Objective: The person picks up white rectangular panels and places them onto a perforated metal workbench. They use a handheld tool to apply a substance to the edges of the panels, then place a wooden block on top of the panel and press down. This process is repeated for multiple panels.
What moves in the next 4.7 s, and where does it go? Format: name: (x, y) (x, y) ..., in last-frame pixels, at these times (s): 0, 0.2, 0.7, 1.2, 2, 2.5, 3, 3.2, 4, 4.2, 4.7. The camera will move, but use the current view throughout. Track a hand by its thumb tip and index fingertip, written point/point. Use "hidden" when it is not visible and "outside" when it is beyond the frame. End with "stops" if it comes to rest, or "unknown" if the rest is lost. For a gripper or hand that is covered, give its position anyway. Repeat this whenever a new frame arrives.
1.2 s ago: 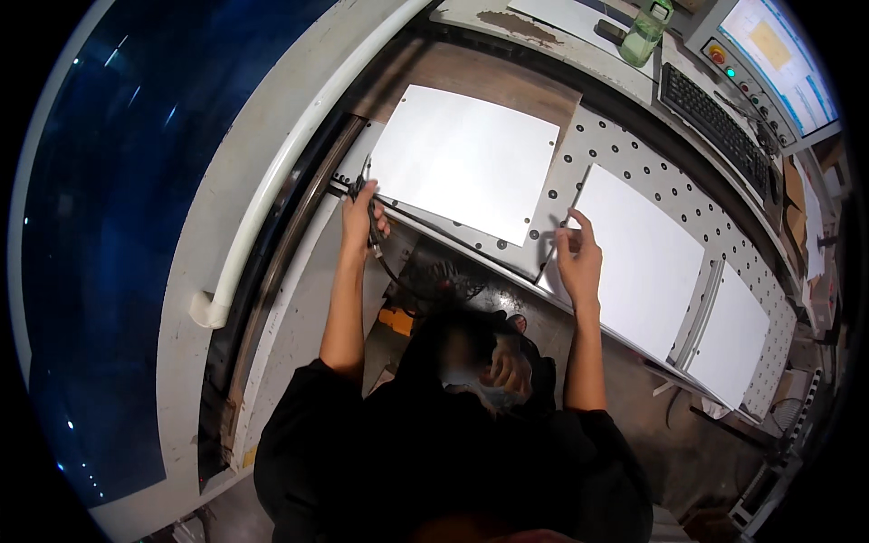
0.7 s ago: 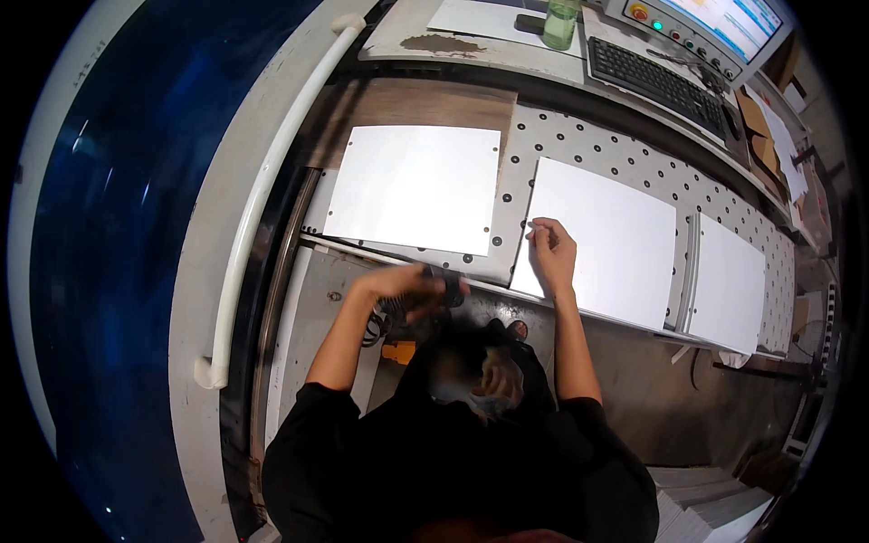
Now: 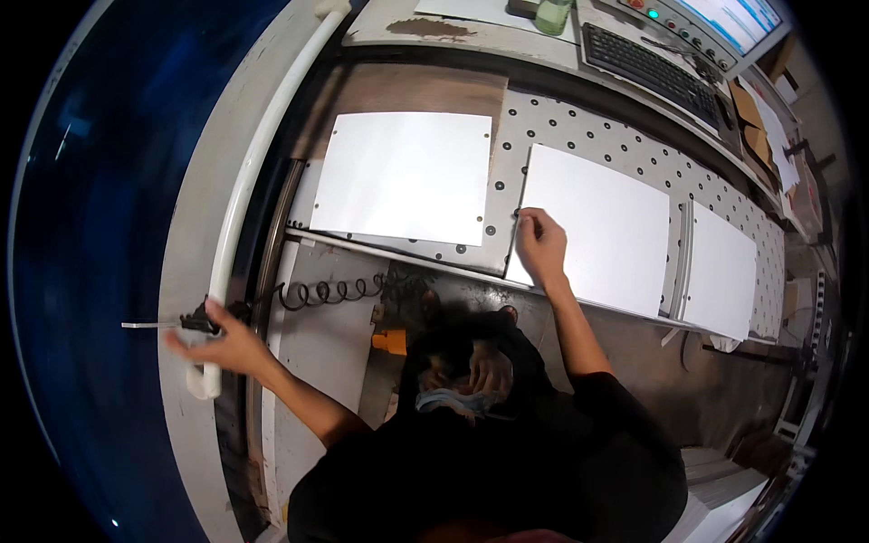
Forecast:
white panel with drilled holes: (405, 175) (405, 175) (424, 174) (559, 221) (709, 276) (714, 271) (723, 269) stops
plain white panel: (597, 228) (597, 228) (597, 228) (597, 228) (597, 228) (597, 228) (597, 228) (591, 224) (430, 150) (389, 137) (366, 134)
brown wooden board: (410, 92) (410, 92) (410, 92) (410, 92) (410, 92) (410, 92) (405, 117) (389, 117) (326, 109) (375, 74) (375, 74)
left hand: (204, 307)/(165, 334) (302, 266)/(261, 248) (335, 199)/(311, 188) (446, 189)/(445, 193) (572, 265)/(571, 231) (433, 212)/(421, 185) (400, 167)/(362, 151) (380, 167)/(342, 151) (325, 151)/(304, 145) (321, 162)/(289, 169) (396, 185)/(344, 187)
right hand: (527, 220)/(522, 216) (482, 239)/(487, 216) (479, 217)/(501, 202) (597, 307)/(605, 286) (699, 314)/(708, 335) (713, 311)/(716, 332) (648, 276)/(670, 269) (640, 272)/(660, 265) (492, 198)/(505, 177) (461, 205)/(472, 181) (451, 222)/(460, 195)

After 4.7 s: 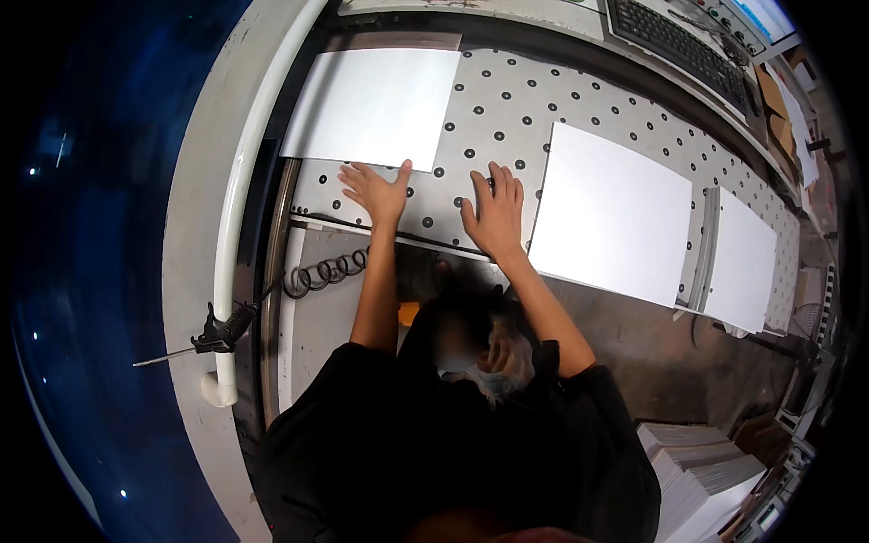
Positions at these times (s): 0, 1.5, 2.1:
plain white panel: (372, 106) (333, 72) (329, 83)
left hand: (407, 160)/(351, 164) (341, 116)/(302, 118) (334, 121)/(293, 127)
right hand: (468, 201)/(477, 173) (427, 151)/(430, 113) (399, 149)/(393, 118)

